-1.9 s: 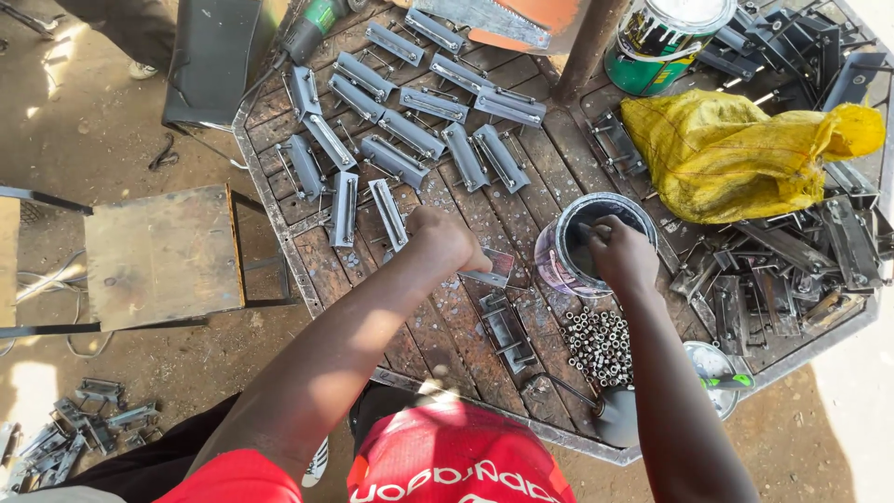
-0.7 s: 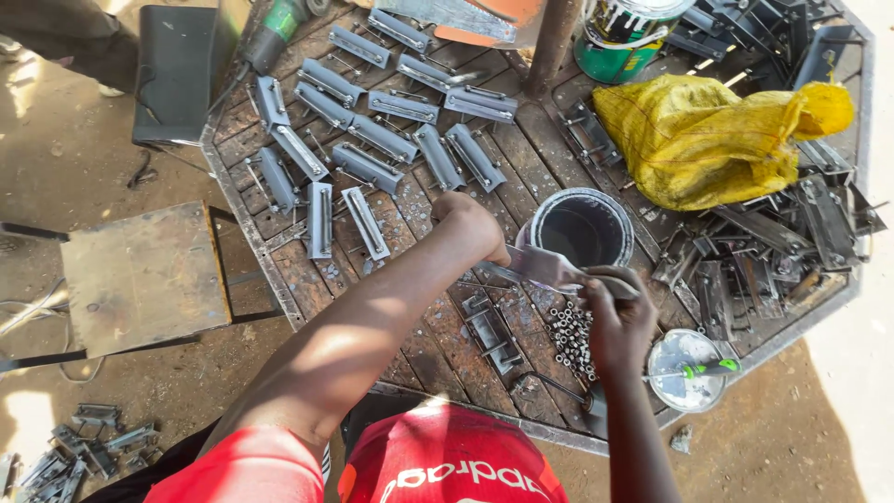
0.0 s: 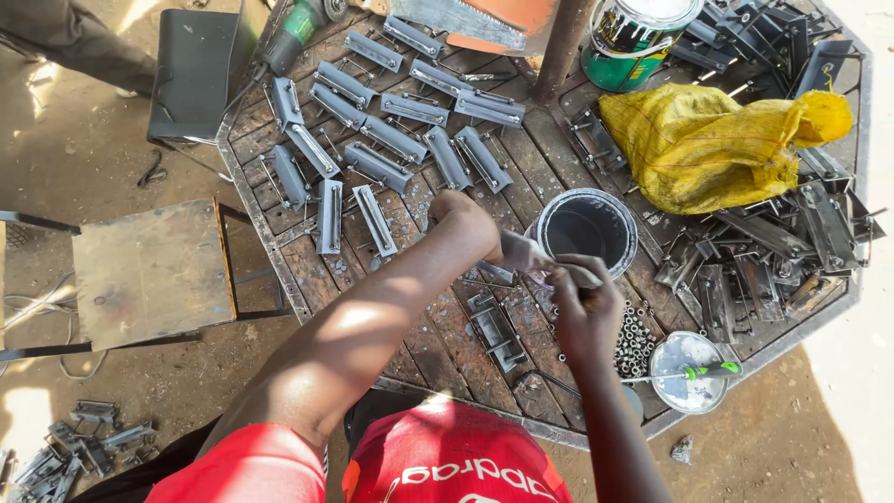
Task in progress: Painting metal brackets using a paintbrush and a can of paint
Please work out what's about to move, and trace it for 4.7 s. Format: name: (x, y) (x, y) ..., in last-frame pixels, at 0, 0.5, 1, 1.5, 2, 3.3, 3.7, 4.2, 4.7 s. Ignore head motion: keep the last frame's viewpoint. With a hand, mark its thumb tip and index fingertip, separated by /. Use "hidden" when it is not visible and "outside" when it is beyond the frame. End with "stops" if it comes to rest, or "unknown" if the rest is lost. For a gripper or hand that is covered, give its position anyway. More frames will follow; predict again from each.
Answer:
paintbrush: (541, 261) (588, 265) (549, 277) (551, 275) (586, 271) (611, 234) stops
metal angle bracket: (496, 270) (459, 212) (455, 213) (459, 217) (446, 221) (404, 290) (402, 282) stops
metal strip with two bolts: hidden hidden (485, 285) (485, 285) (485, 285) (468, 269) (461, 241) (436, 264) (414, 279)
left hand: (455, 232)/(466, 244) (486, 255)/(430, 197) (461, 256)/(410, 192) (462, 254)/(420, 189) (451, 262)/(405, 209) (385, 276)/(405, 321) (382, 269)/(405, 312) (386, 258)/(416, 307) (386, 265)/(415, 317)
right hand: (560, 272)/(557, 260) (636, 282)/(620, 283) (606, 287)/(594, 291) (600, 284)/(584, 288) (610, 290)/(611, 280) (492, 283)/(494, 282) (465, 246)/(463, 241) (456, 272)/(450, 269) (435, 285)/(430, 284)

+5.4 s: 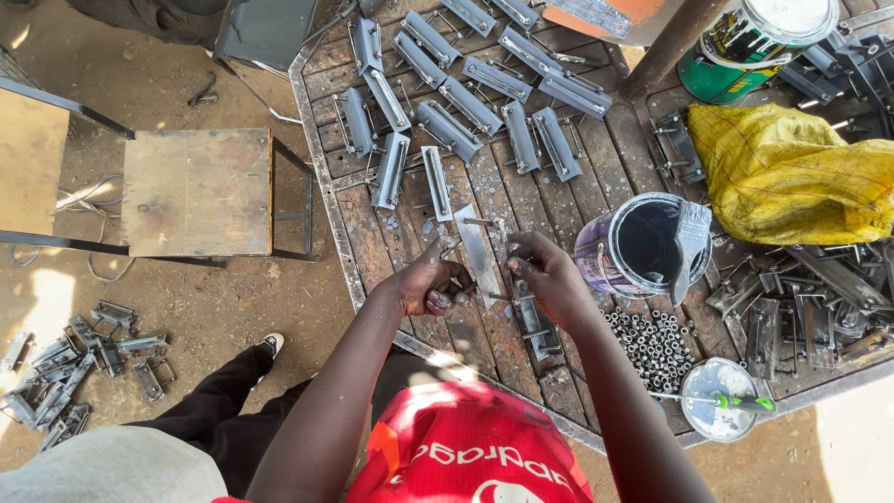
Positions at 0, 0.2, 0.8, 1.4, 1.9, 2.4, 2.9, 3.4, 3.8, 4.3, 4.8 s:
paintbrush: (689, 249) (689, 249) (689, 249) (689, 249) (689, 252) (728, 235) (621, 197) (588, 221) (552, 233) (591, 223) (626, 280)
metal angle bracket: (478, 254) (484, 254) (507, 256) (509, 251) (507, 249) (512, 233) (530, 232) (529, 239) (523, 253) (508, 221) (499, 206)
metal strip with two bolts: (504, 256) (516, 254) (510, 260) (512, 252) (512, 248) (520, 230) (536, 231) (536, 237) (529, 253) (512, 223) (503, 208)
left hand: (459, 234)/(469, 287) (469, 234)/(479, 287) (488, 237)/(495, 289) (480, 228)/(498, 284) (487, 233)/(499, 281) (469, 221)/(507, 262) (501, 213)/(518, 258) (504, 220)/(520, 265) (491, 215)/(508, 262) (478, 207)/(511, 258) (467, 198)/(501, 247)
right hand: (513, 259)/(508, 238) (517, 258)/(518, 216) (513, 239)/(512, 227) (521, 259)/(543, 263) (654, 279)/(699, 288) (737, 237)/(745, 238) (664, 218)/(656, 201) (597, 239)/(594, 225) (568, 252)/(560, 240) (623, 247)/(616, 231) (657, 310)/(650, 290)

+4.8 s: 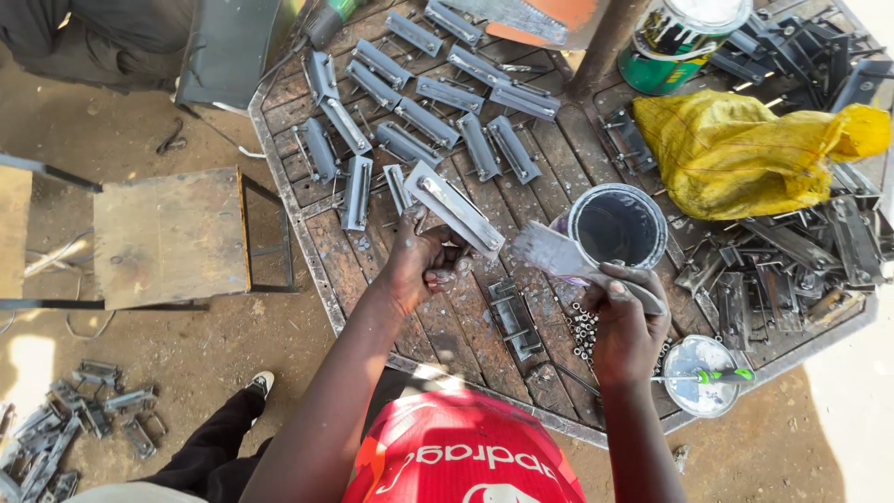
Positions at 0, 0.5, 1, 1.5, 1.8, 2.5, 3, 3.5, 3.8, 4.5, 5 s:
paintbrush: (584, 265) (594, 267) (601, 276) (643, 234) stops
metal angle bracket: (454, 210) (461, 205) (460, 197) (464, 242) (477, 282) (446, 304) (417, 245) (445, 201) stops
metal strip with two bolts: (457, 211) (463, 204) (463, 197) (467, 242) (479, 282) (448, 303) (420, 244) (448, 200) stops
left hand: (422, 205)/(462, 249) (423, 201)/(474, 244) (421, 191)/(476, 235) (439, 230)/(474, 279) (454, 262)/(477, 313) (412, 282)/(444, 335) (381, 255)/(404, 282) (341, 198)/(324, 210) (347, 194)/(315, 176) (334, 167)/(344, 176) (326, 218)/(335, 225)
right hand: (612, 289)/(605, 272) (617, 295)/(613, 278) (630, 305)/(627, 286) (616, 274)/(643, 241) (493, 314)/(508, 255) (443, 310)/(456, 288) (407, 259)/(430, 247) (437, 210)/(453, 209) (448, 211)/(463, 209) (468, 233)/(478, 227) (463, 228)/(476, 221)

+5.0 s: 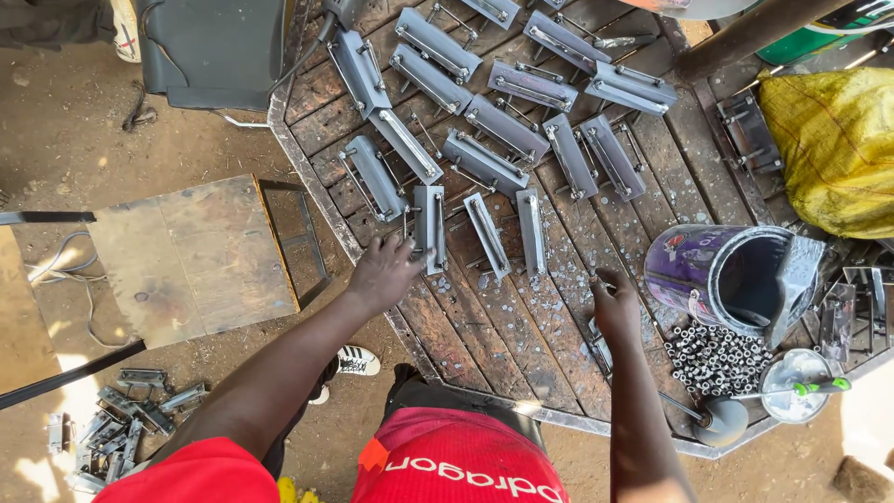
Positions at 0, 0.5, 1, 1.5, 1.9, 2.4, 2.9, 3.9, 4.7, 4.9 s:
metal angle bracket: (601, 349) (601, 349) (601, 349) (602, 331) (606, 347) (614, 329) (598, 315) (583, 321) (592, 351) (612, 346)
metal strip with two bolts: (606, 353) (606, 353) (606, 353) (600, 335) (609, 347) (621, 319) (601, 302) hidden (557, 228) (557, 228)
left hand: (408, 268)/(414, 269) (404, 234)/(408, 219) (469, 311)/(455, 309) (517, 337)/(509, 333) (626, 332)/(640, 335) (628, 329)/(623, 324) (616, 325)/(598, 315) (582, 321)/(587, 319) (600, 356)/(604, 356) (593, 367)/(589, 368)
right hand: (588, 289)/(595, 271) (599, 293)/(603, 276) (638, 329)/(645, 320) (595, 357)/(631, 335) (619, 363)/(605, 346) (642, 369)/(642, 347) (622, 353)/(622, 349) (577, 348)/(594, 344) (621, 349)/(628, 331) (666, 341)/(664, 338)

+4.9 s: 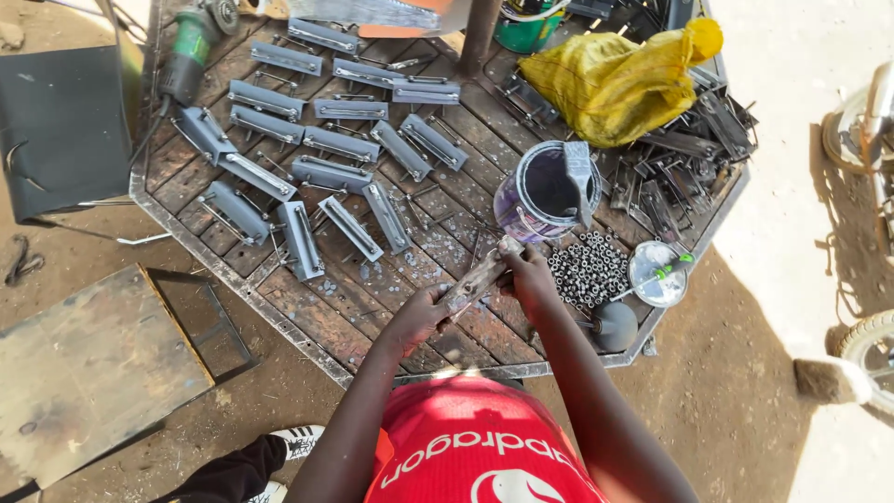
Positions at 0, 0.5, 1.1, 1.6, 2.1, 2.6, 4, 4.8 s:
paintbrush: (580, 177) (580, 177) (606, 162) (585, 170) (543, 185) (543, 175) (611, 155) (598, 154)
metal angle bracket: (476, 281) (465, 254) (474, 240) (469, 216) (457, 227) (473, 213) (525, 195) (544, 185)
left hand: (459, 297)/(461, 303) (460, 284)/(463, 279) (467, 269)/(462, 264) (466, 254)/(458, 246) (455, 263)/(447, 255) (466, 248)/(462, 243) (496, 219)/(502, 228) (520, 190)/(530, 202)
right hand: (501, 249)/(505, 252) (581, 218)/(601, 225) (619, 179)/(626, 162) (597, 175)/(590, 160) (544, 190)/(541, 182) (544, 181)/(540, 172) (653, 141)/(635, 150) (645, 125)/(621, 135)

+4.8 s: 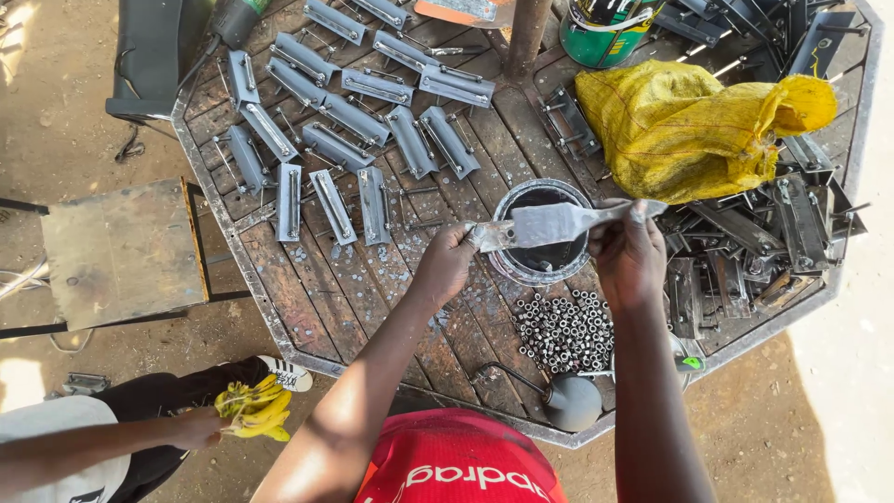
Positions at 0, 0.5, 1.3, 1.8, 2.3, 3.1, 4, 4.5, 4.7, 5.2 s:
paintbrush: (583, 219) (627, 219) (630, 218) (556, 253) (587, 236) (561, 252) (537, 291) (581, 259) (609, 250) (563, 233)
metal angle bracket: (506, 235) (505, 230) (505, 237) (482, 246) (492, 259) (497, 242) (490, 256) (482, 269) (482, 268) (459, 242)
left hand: (476, 231)/(485, 248) (463, 227)/(476, 243) (457, 237)/(473, 246) (448, 253)/(447, 257) (457, 276)/(459, 288) (449, 264)/(457, 262) (443, 271)/(448, 268) (441, 278)/(442, 281) (433, 285)/(432, 287) (419, 285)/(413, 263)
right hand: (641, 205)/(612, 206) (681, 213)/(659, 214) (662, 219)/(653, 219) (604, 260)/(580, 250) (626, 230)/(610, 227) (597, 257)/(574, 255) (571, 301)/(550, 309) (626, 257)/(609, 248) (656, 258)/(636, 245) (563, 242)/(564, 229)

